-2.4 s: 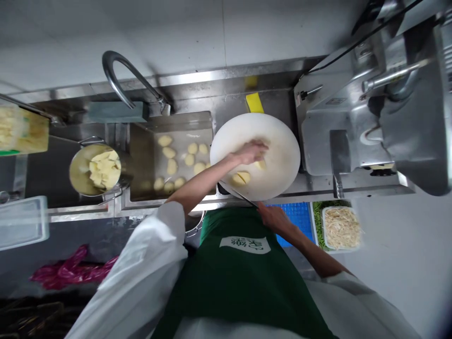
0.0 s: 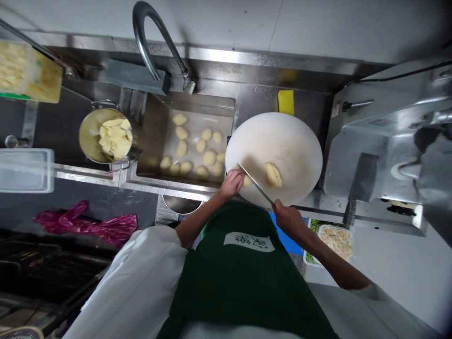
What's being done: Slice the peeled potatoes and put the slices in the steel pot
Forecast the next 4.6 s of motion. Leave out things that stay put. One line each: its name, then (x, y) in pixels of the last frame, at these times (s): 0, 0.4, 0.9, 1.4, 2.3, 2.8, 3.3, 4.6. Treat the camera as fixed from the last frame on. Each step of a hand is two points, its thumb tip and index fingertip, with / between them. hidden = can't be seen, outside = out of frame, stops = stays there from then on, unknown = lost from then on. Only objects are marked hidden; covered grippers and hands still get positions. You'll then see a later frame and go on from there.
steel cleaver with black handle: (256, 185) (254, 183) (256, 187) (254, 186) (253, 184) (251, 183) (245, 178) (248, 182)
right hand: (272, 208)/(274, 209) (271, 207)/(273, 209) (270, 208)/(273, 209) (270, 208)/(273, 209) (268, 207)/(272, 209) (267, 207)/(271, 209) (258, 199)/(262, 201) (262, 204)/(266, 207)

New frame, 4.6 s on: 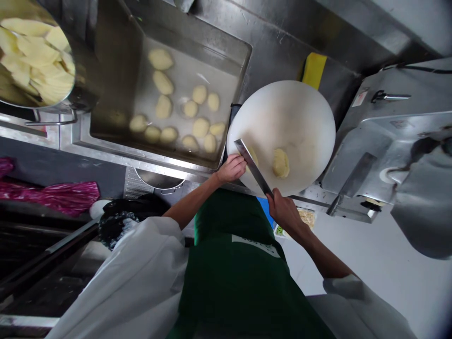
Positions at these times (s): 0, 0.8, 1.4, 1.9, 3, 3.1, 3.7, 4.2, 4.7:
steel cleaver with black handle: (253, 167) (250, 165) (248, 162) (248, 164) (247, 163) (245, 160) (271, 164) (271, 167) (266, 176)
peeled potato half: (249, 158) (248, 159) (249, 159) (249, 159) (249, 159) (249, 158) (251, 163) (259, 159) (255, 157)
left hand: (245, 168)/(247, 165) (245, 168)/(246, 164) (242, 170)/(243, 166) (242, 169)/(243, 165) (242, 170)/(243, 167) (241, 170)/(242, 167) (246, 174)/(254, 161) (258, 168)/(263, 153) (253, 162)/(254, 159)
right hand: (267, 195)/(270, 197) (266, 195)/(268, 198) (261, 190)/(264, 192) (263, 193)/(266, 196) (261, 190)/(263, 193) (258, 187)/(261, 189) (279, 194)/(280, 196) (277, 200)/(275, 199) (279, 209)/(278, 209)

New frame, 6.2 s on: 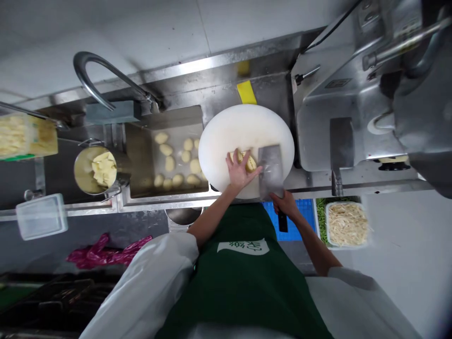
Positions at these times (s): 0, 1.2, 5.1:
steel cleaver with black handle: (270, 173) hidden (262, 169)
sliced peeled potato half: (250, 163) (91, 171) hidden
peeled potato half: (239, 157) (73, 175) hidden
left hand: (262, 168)/(250, 152) (86, 173)/(72, 169) (199, 173)/(197, 156)

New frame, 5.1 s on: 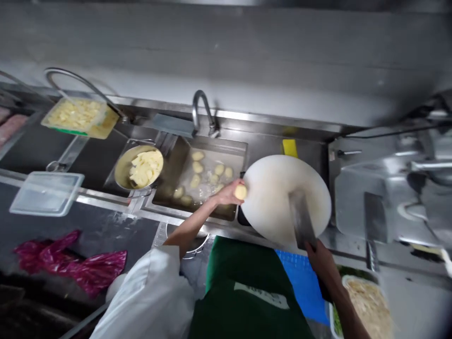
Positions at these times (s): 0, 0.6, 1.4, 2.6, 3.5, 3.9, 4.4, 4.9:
steel cleaver with black handle: (302, 218) (300, 218) (285, 201) (277, 198) (286, 203) (283, 201) (288, 218) (287, 219)
large peeled potato: (241, 192) (280, 204) (275, 204) (275, 209) (276, 218) stops
left hand: (245, 204)/(246, 187) (283, 212)/(284, 209) (282, 212)/(284, 210) (289, 221)/(289, 214) (298, 199)/(303, 200) (279, 222)/(275, 211) (280, 216)/(281, 214) (279, 216)/(280, 214)
right hand: (306, 242)/(307, 246) (314, 245)/(312, 247) (298, 228)/(297, 232) (292, 226)/(293, 224) (301, 232)/(296, 230) (298, 228)/(297, 225) (310, 246)/(308, 243) (311, 247)/(307, 242)

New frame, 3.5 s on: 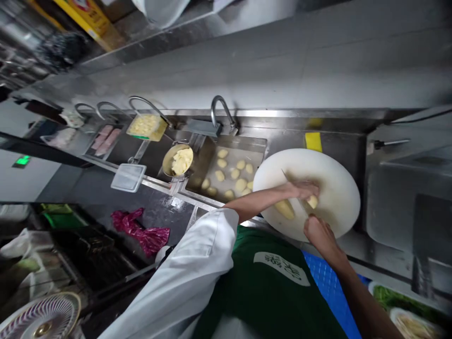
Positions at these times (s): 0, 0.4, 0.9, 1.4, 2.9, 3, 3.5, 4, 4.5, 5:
steel cleaver with black handle: (297, 194) (293, 192) (297, 208) (297, 210) (293, 207) (299, 212) (295, 211) (297, 212) (291, 209) (289, 209)
large peeled potato half: (311, 200) (309, 190) stops
left hand: (309, 190)/(314, 191) (284, 210)/(282, 200) (287, 205)/(289, 204) (286, 205)/(288, 204) (283, 208)/(287, 205) stops
right hand: (309, 223)/(306, 223) (306, 219)/(307, 218) (317, 238)/(316, 236) (320, 240)/(317, 236) (315, 235)/(316, 236) (322, 241)/(324, 242) (318, 239)/(321, 241) (319, 240)/(322, 243) (313, 237)/(314, 239) (308, 235)/(309, 237)

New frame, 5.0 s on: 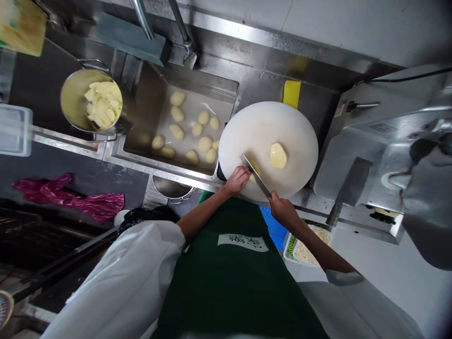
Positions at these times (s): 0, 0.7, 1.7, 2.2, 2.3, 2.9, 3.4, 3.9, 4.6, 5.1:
steel cleaver with black handle: (256, 176) (255, 176) (257, 180) (255, 179) (256, 180) (253, 178) (258, 182) (271, 179) (269, 185) (262, 186)
left hand: (249, 178)/(253, 175) (248, 180)/(251, 177) (246, 181)/(252, 178) (246, 181)/(251, 178) (246, 181)/(251, 178) (245, 182)/(250, 179) (245, 181)/(250, 178) (238, 170)/(241, 166) (247, 175)/(248, 170) (249, 175)/(253, 171)
right hand: (270, 200)/(271, 201) (271, 202)/(272, 203) (272, 207)/(273, 208) (268, 203)/(269, 204) (270, 205)/(272, 206) (267, 202)/(268, 202) (272, 208)/(274, 208) (284, 209)/(286, 210) (281, 216)/(279, 215) (273, 216)/(273, 216)

